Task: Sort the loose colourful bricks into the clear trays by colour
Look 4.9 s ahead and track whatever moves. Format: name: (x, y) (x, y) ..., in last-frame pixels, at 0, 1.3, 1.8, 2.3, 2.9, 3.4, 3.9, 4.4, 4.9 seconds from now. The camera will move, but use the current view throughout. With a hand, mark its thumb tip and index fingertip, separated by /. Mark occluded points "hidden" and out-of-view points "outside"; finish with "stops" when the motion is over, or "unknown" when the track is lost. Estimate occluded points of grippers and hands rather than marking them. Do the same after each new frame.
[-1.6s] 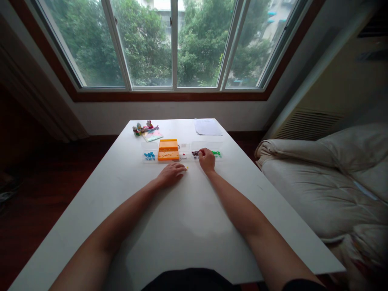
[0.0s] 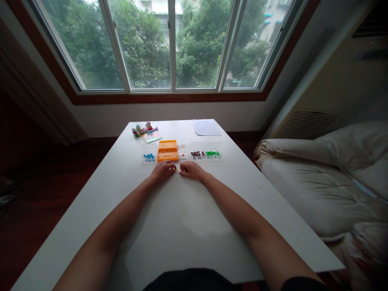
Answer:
small yellow brick: hidden (174, 170) (174, 170) (174, 170) (174, 170) (174, 168) (174, 167) (166, 158) hidden
small yellow brick: (175, 170) (165, 159) hidden hidden hidden hidden hidden hidden hidden
left hand: (174, 171)/(176, 170) (165, 161)/(165, 161) (163, 157)/(163, 151) (168, 163)/(171, 158) (170, 166)/(173, 160) (174, 170)/(177, 170) (173, 167)/(174, 168) (166, 160)/(167, 159) (166, 160)/(167, 155)

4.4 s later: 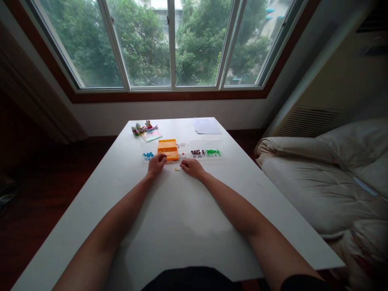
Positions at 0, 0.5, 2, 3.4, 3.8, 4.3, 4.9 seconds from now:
small yellow brick: (176, 170) (176, 170) (176, 168) (157, 155) hidden hidden hidden
left hand: (166, 158)/(167, 157) (166, 158)/(167, 154) (176, 168)/(176, 168) (158, 156)/(158, 156) (162, 157)/(163, 158) (173, 168)/(176, 167) (174, 165)/(175, 166)

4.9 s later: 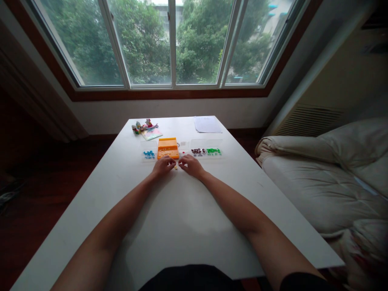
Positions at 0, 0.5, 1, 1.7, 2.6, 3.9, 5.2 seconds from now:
small yellow brick: (176, 170) (176, 170) (176, 170) (176, 170) (174, 166) (165, 155) hidden
small yellow brick: (178, 165) (178, 162) (173, 159) (162, 153) hidden hidden hidden
left hand: (175, 164)/(176, 165) (178, 163)/(177, 163) (174, 159)/(173, 160) (163, 154)/(163, 155) (173, 166)/(175, 166) (165, 156)/(166, 155) (177, 169)/(179, 169)
right hand: (180, 165)/(179, 165) (179, 163)/(179, 163) (180, 163)/(178, 160) (179, 167)/(178, 166) (181, 164)/(181, 165) (182, 164)/(181, 165) (185, 159)/(185, 161)

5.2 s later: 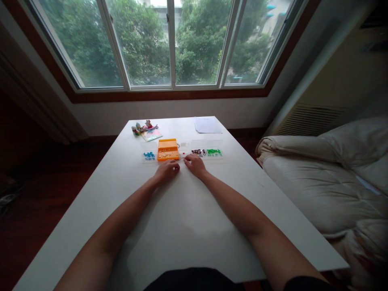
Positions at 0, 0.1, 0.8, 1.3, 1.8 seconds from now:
small yellow brick: (178, 170) (177, 169) (170, 160) (164, 156) hidden
left hand: (178, 170)/(179, 170) (177, 170)/(178, 169) (171, 161)/(170, 160) (165, 155)/(163, 155) (171, 163)/(173, 163)

